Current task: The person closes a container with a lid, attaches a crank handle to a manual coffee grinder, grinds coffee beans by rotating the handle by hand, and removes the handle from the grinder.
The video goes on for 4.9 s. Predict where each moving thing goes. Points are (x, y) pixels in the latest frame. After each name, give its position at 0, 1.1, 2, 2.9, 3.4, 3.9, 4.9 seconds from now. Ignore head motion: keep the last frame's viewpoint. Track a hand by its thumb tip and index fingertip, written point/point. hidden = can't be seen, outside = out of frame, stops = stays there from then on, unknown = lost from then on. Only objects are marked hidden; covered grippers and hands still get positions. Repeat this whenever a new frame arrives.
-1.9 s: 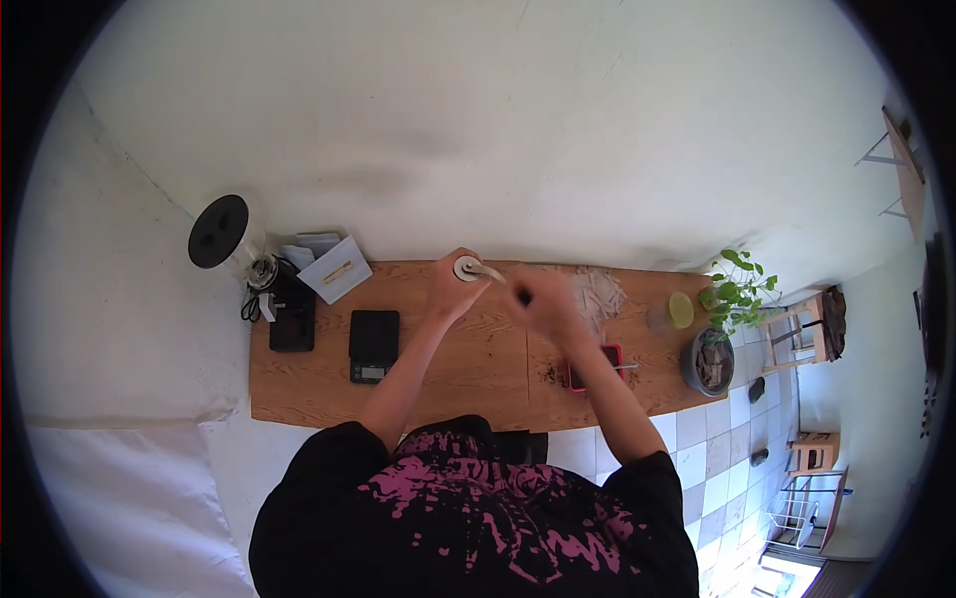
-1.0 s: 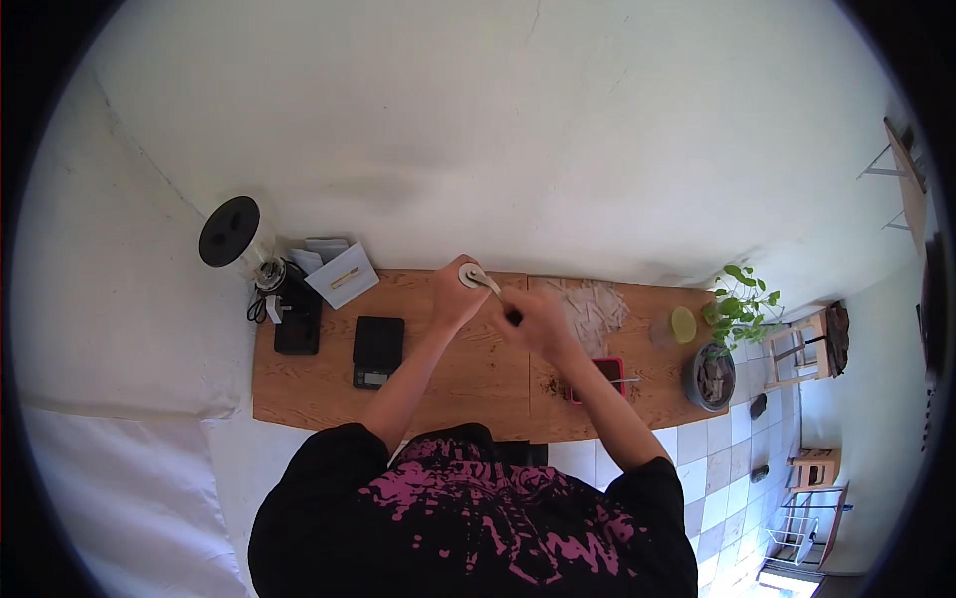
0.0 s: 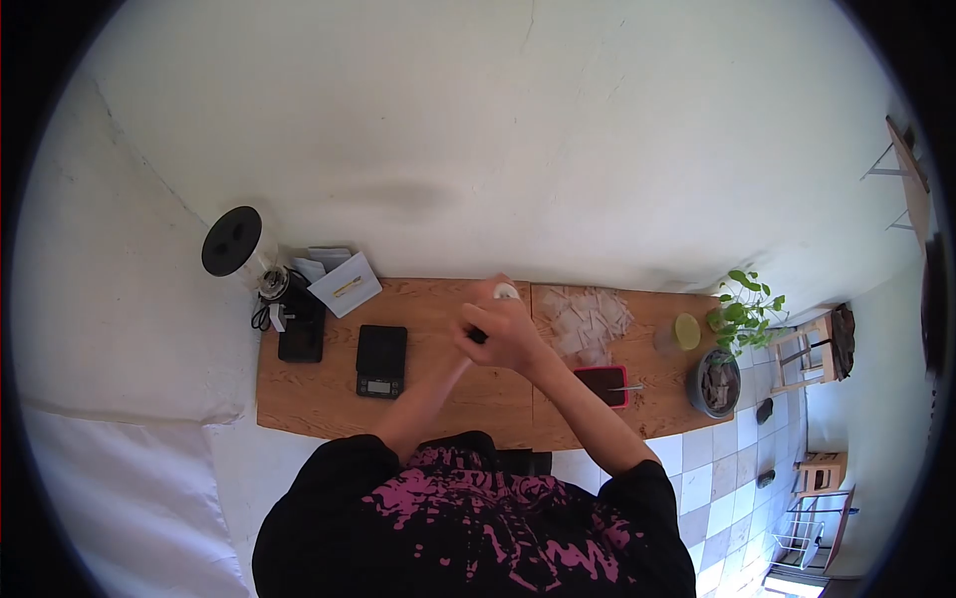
manual coffee grinder with white lid: (505, 295) (518, 345) (533, 357) (479, 301) (500, 328) (496, 307) hidden
metal crank handle with black knob: (478, 333) (496, 318) (514, 325) (496, 320) (520, 293) (478, 353) (462, 328)
left hand: (514, 298)/(505, 291) (532, 340)/(521, 331) (548, 353)/(536, 341) (496, 304)/(485, 295) (520, 338)/(509, 331) (512, 316)/(500, 305) (536, 319)/(528, 310)
right hand: (458, 322)/(473, 324) (467, 275)/(478, 276) (497, 273)/(507, 282) (488, 344)/(502, 351) (534, 259)/(545, 269) (456, 341)/(475, 348) (446, 318)/(460, 320)

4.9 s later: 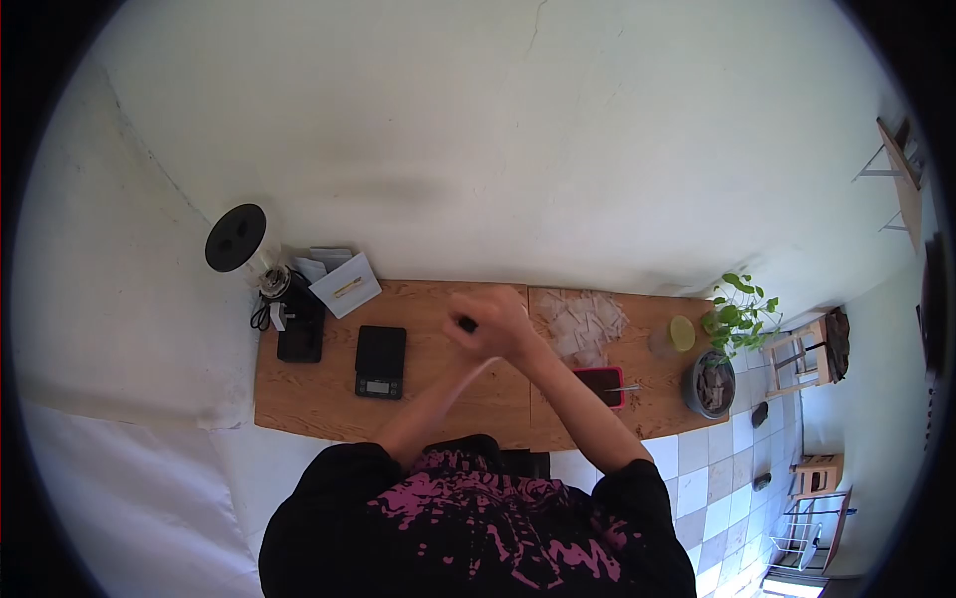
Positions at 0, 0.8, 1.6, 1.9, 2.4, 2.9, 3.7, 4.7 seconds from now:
manual coffee grinder with white lid: hidden (505, 301) (483, 297) (477, 298) (467, 299) (523, 353) (485, 307) (486, 301)
metal crank handle with black knob: (466, 323) (486, 346) (507, 313) (479, 318) (499, 304) (505, 324) (494, 323) (492, 316)
left hand: (536, 317)/(528, 308) (520, 306)/(510, 301) (502, 304)/(493, 297) (526, 332)/(517, 323) (488, 303)/(479, 297) (539, 357)/(529, 340) (503, 313)/(493, 305) (499, 305)/(489, 298)
right hand: (450, 313)/(464, 315) (464, 337)/(481, 339) (506, 340)/(515, 340) (456, 313)/(476, 311) (514, 316)/(529, 319) (484, 281)/(506, 287) (472, 351)/(491, 351) (464, 343)/(485, 345)

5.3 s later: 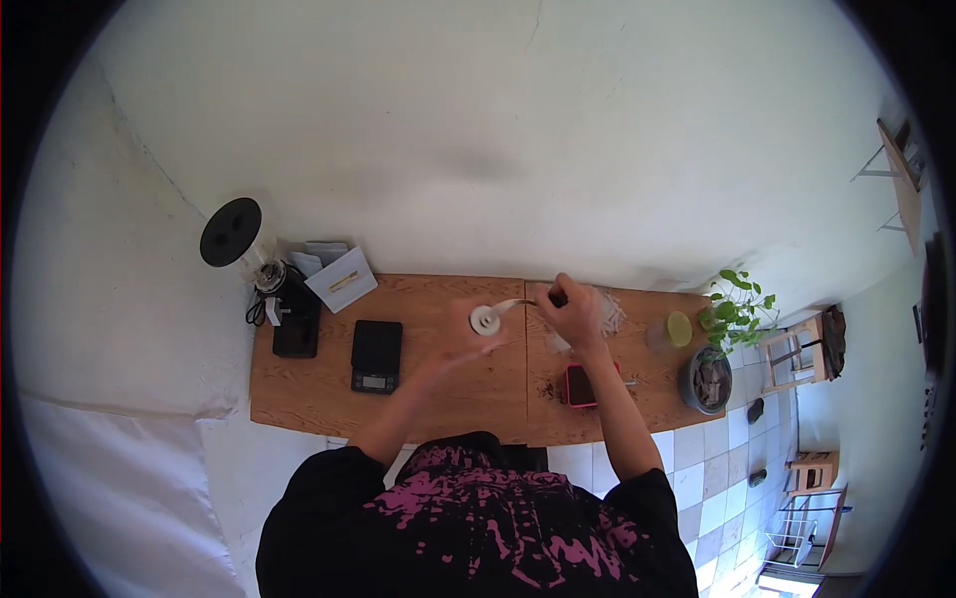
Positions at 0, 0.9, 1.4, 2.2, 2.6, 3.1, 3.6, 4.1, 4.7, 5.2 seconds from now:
manual coffee grinder with white lid: (484, 320) (525, 330) (515, 298) (491, 310) (507, 325) (529, 345) (504, 323) (481, 336) (461, 326) (445, 317)
metal crank handle with black knob: (520, 302) (542, 292) (532, 313) (526, 313) (513, 331) (548, 315) (490, 368) (498, 303) (447, 329) (478, 303)
left hand: (506, 332)/(498, 324) (544, 332)/(534, 326) (533, 305)/(524, 298) (512, 313)/(501, 307) (563, 335)/(552, 326) (548, 339)/(537, 338) (517, 329)/(507, 321) (506, 346)/(494, 339) (509, 334)/(496, 330) (468, 318)/(457, 313)
right hand: (538, 286)/(555, 296) (558, 260)/(576, 271) (509, 342)/(526, 340) (544, 321)/(560, 323) (493, 330)/(513, 326) (572, 288)/(587, 298) (466, 372)/(479, 364) (516, 273)/(530, 279) (430, 332)/(447, 327) (499, 295)/(516, 298)

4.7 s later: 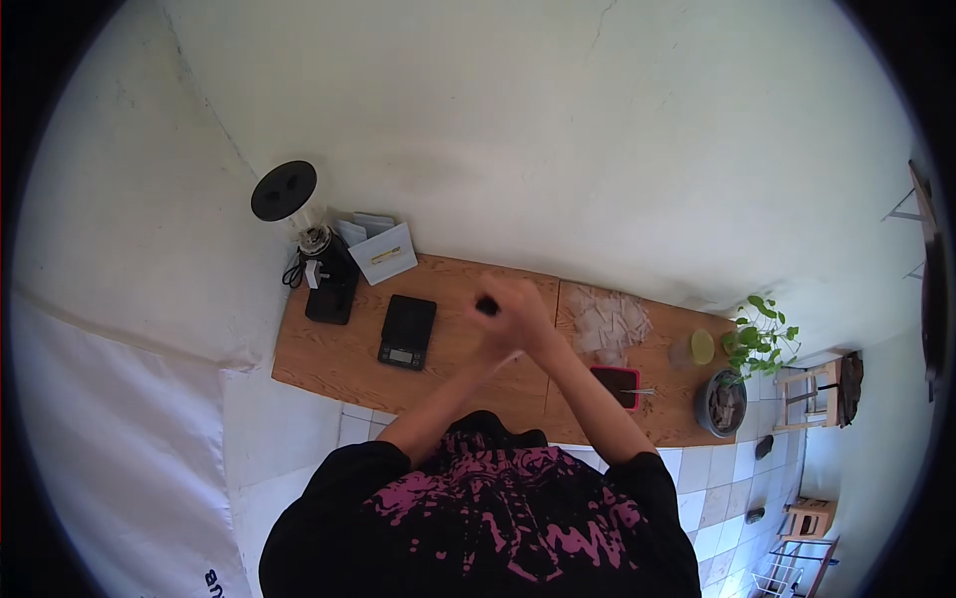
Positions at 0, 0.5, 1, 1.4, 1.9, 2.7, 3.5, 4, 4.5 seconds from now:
manual coffee grinder with white lid: (498, 306) (484, 296) (494, 302) (486, 298) (499, 297) (520, 295) (497, 322) (502, 312) (505, 315)
metal crank handle with black knob: (487, 305) (517, 287) (530, 293) (521, 297) (494, 276) (502, 333) (526, 311) (518, 320) (513, 324)
left hand: (543, 320)/(531, 314) (506, 300)/(496, 294) (521, 320)/(513, 297) (515, 309)/(505, 301) (547, 304)/(537, 301) (538, 303)/(527, 298) (520, 328)/(509, 323) (522, 320)/(513, 312) (523, 320)/(516, 316)
right hand: (470, 305)/(487, 302) (538, 282)/(553, 288) (552, 290)/(567, 299) (540, 302)/(555, 307) (472, 272)/(494, 270) (481, 336)/(501, 331) (541, 305)/(556, 310) (514, 338)/(525, 339) (498, 347)/(512, 346)

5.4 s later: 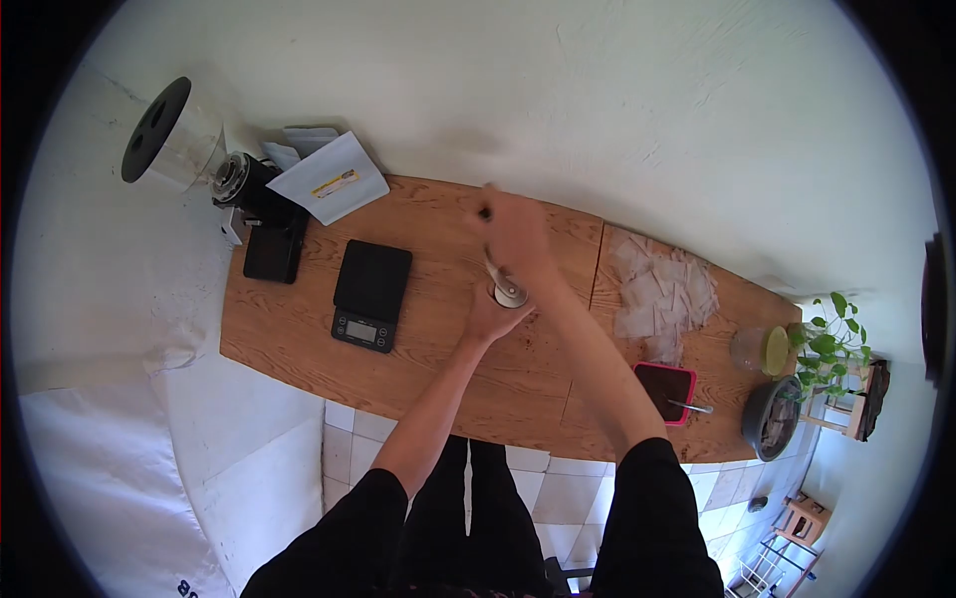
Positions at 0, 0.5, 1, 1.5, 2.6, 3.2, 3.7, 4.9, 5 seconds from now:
metal crank handle with black knob: (490, 263) (550, 287) (545, 304) (516, 315) (539, 313) (497, 305) (515, 263) (535, 278) (548, 291)
left hand: (538, 294)/(525, 281) (537, 301)/(527, 293) (535, 304)/(525, 290) (534, 297)/(526, 290) (534, 302)/(524, 294) stops
right hand: (468, 212)/(488, 213) (581, 286)/(595, 299) (563, 325)/(579, 339) (484, 356)/(498, 354) (549, 341)/(564, 351) (415, 308)/(429, 300) (518, 217)/(533, 217) (565, 258)/(576, 263) (580, 287)/(592, 294)

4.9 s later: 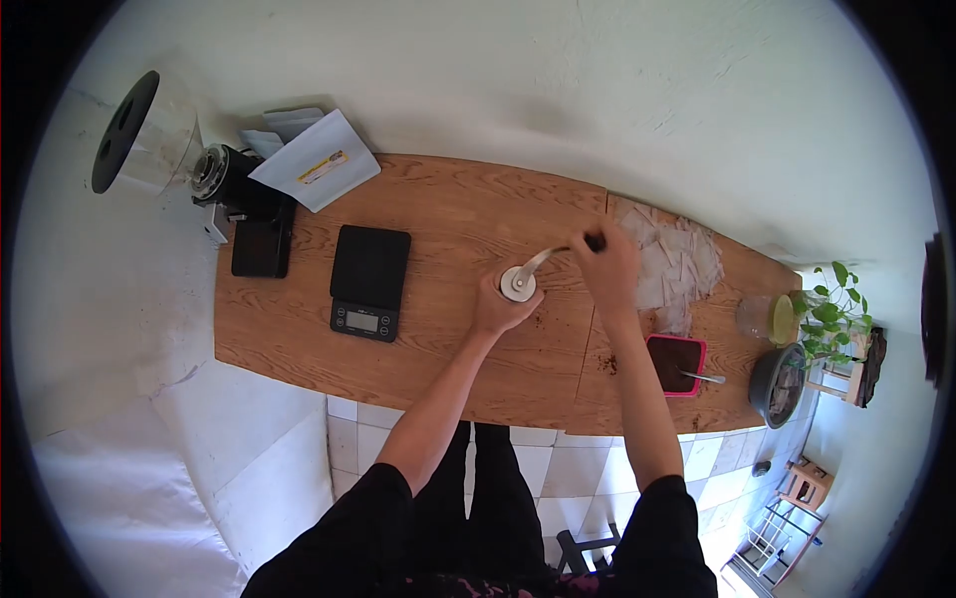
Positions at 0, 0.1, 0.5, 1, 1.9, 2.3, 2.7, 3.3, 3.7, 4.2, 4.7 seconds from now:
manual coffee grinder with white lid: (517, 284) (523, 285) (518, 252) (515, 254) (520, 260) stops
metal crank handle with black knob: (547, 254) (560, 267) (522, 277) (499, 219) (438, 233) (557, 248) (509, 274) (561, 258) (508, 283) (458, 204) (555, 244)
left hand: (540, 286)/(530, 279) (543, 286)/(532, 278) (542, 256)/(527, 252) (544, 254)/(529, 245) (540, 258)/(532, 252) (543, 263)/(532, 255) (544, 267)/(532, 262) (542, 266)/(532, 258) (541, 266)/(532, 259) (550, 271)/(525, 231) (541, 267)/(530, 260)
right hand: (578, 232)/(590, 237) (594, 261)/(606, 269) (479, 316)/(499, 319) (490, 163)/(510, 167) (426, 227)/(439, 221) (591, 242)/(604, 249) (435, 288)/(448, 285) (589, 266)/(600, 274) (438, 319)/(452, 302) (450, 214)/(457, 206) (587, 247)/(591, 234)

